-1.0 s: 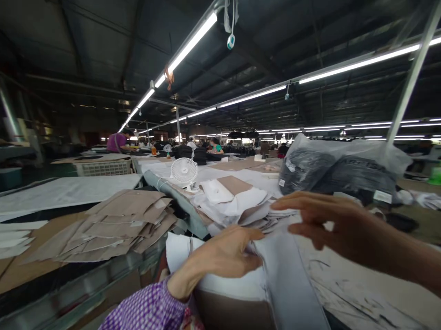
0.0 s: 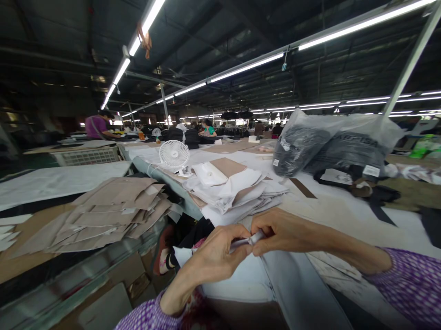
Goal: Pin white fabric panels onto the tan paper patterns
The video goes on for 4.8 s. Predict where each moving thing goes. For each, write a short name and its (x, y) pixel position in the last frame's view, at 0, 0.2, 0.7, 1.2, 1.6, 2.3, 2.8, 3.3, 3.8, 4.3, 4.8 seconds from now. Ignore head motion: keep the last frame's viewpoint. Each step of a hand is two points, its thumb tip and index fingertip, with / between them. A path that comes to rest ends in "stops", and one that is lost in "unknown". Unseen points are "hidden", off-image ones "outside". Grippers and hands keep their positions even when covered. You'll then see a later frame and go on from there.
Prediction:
left hand: (252, 246)/(254, 250) (251, 247)/(252, 252) (246, 241)/(245, 246) (245, 243)/(248, 244) (243, 247)/(249, 246) (245, 244)/(251, 248) (245, 242)/(242, 249) (240, 239)/(238, 246) (240, 239)/(238, 245) (239, 243)/(241, 240) (237, 246)/(238, 234)
right hand: (252, 253)/(268, 246) (253, 253)/(265, 248) (253, 223)/(252, 228) (256, 235)/(256, 246) (259, 237)/(258, 244) (250, 237)/(255, 246) (251, 222)/(264, 235) (256, 253)/(252, 256) (257, 253)/(252, 255) (254, 246)/(255, 253) (250, 242)/(252, 247)

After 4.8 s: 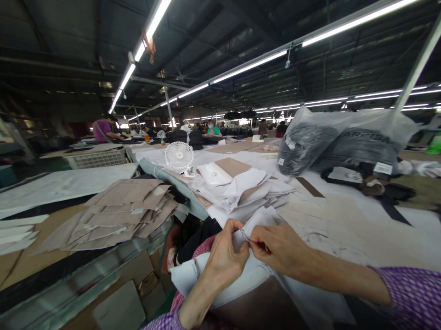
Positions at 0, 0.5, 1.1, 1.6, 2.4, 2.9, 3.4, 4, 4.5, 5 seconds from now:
white and tan sewn fabric panel: (252, 284) (249, 282) (254, 286) (254, 285) (252, 285) (252, 283) (253, 283) (258, 287) (262, 297) (255, 293)
left hand: (244, 245)/(244, 233) (242, 242)/(236, 232) (250, 240)/(248, 234) (246, 234)/(246, 238) (242, 232)/(238, 237) (244, 233)/(240, 236) (249, 238)/(250, 238) (259, 242)/(258, 242) (259, 256)/(255, 249) (246, 242)/(248, 247)
right hand: (256, 241)/(258, 246) (252, 233)/(252, 232) (256, 234)/(256, 240) (257, 234)/(255, 239) (250, 230)/(253, 234) (252, 226)/(252, 237) (252, 230)/(247, 239) (256, 247)/(247, 241) (253, 260)/(248, 242) (250, 240)/(246, 242)

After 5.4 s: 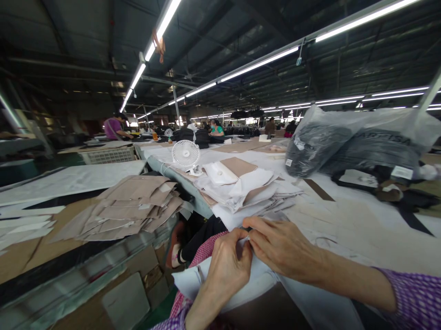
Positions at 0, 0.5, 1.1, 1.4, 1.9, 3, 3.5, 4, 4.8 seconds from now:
white and tan sewn fabric panel: (260, 291) (258, 291) (254, 282) (252, 274) (242, 287) (240, 286) (241, 285) (239, 287) (237, 293)
left hand: (247, 243)/(255, 242) (247, 239)/(248, 243) (195, 231)/(206, 228) (198, 246)/(196, 249) (203, 256)/(201, 260) (197, 254)/(203, 257) (199, 249)/(203, 257) (199, 249)/(204, 258) (198, 255)/(200, 261)
right hand: (255, 239)/(249, 239) (257, 225)/(254, 220) (258, 218)/(266, 229) (244, 199)/(250, 207) (215, 242)/(209, 246) (207, 254)/(201, 242) (207, 257)/(206, 243) (205, 253)/(205, 244) (209, 255)/(212, 260)

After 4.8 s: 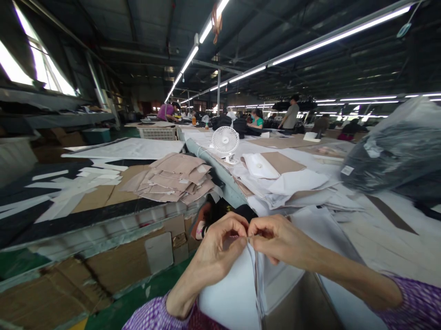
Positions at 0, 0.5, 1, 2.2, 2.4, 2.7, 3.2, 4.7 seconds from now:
left hand: (246, 237)/(248, 244) (243, 240)/(243, 243) (245, 242)/(243, 234) (247, 237)/(239, 232) (238, 239)/(241, 232) (245, 248)/(244, 235) (243, 250)/(244, 237) (249, 233)/(243, 234)
right hand: (253, 242)/(256, 247) (246, 241)/(250, 245) (255, 242)/(257, 243) (250, 253)/(250, 235) (253, 251)/(250, 236) (256, 249)/(251, 236) (255, 251)/(250, 236) (251, 248)/(252, 236)

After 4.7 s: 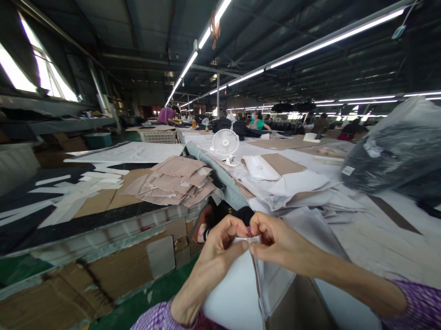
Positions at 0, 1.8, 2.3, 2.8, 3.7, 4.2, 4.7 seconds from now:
white and tan sewn fabric panel: (286, 295) (280, 226) (299, 205) (274, 216) (308, 258) (328, 283) (338, 288)
right hand: (253, 251)/(254, 238) (257, 191)/(259, 187) (319, 134)/(322, 143) (315, 178)/(295, 176) unknown

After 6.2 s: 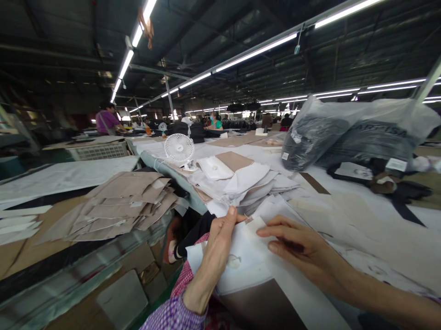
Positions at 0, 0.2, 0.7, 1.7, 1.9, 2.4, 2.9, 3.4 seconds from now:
white and tan sewn fabric panel: (252, 277) (252, 277) (256, 270) hidden hidden hidden (305, 257) (279, 278)
white fabric strip: (288, 275) (289, 275) (277, 266) hidden hidden hidden (335, 259) hidden
white fabric strip: hidden hidden hidden hidden hidden (367, 237) (364, 199) (302, 263)
left hand: (236, 205)/(255, 224) (237, 207)/(255, 226) (246, 217)/(243, 223) unknown
right hand: (269, 242)/(255, 239) (269, 242)/(254, 237) (328, 329)/(300, 324) (320, 183)/(299, 191) (315, 208)/(312, 203) (327, 213)/(318, 208) (344, 160)/(350, 135) (267, 233)/(269, 242)

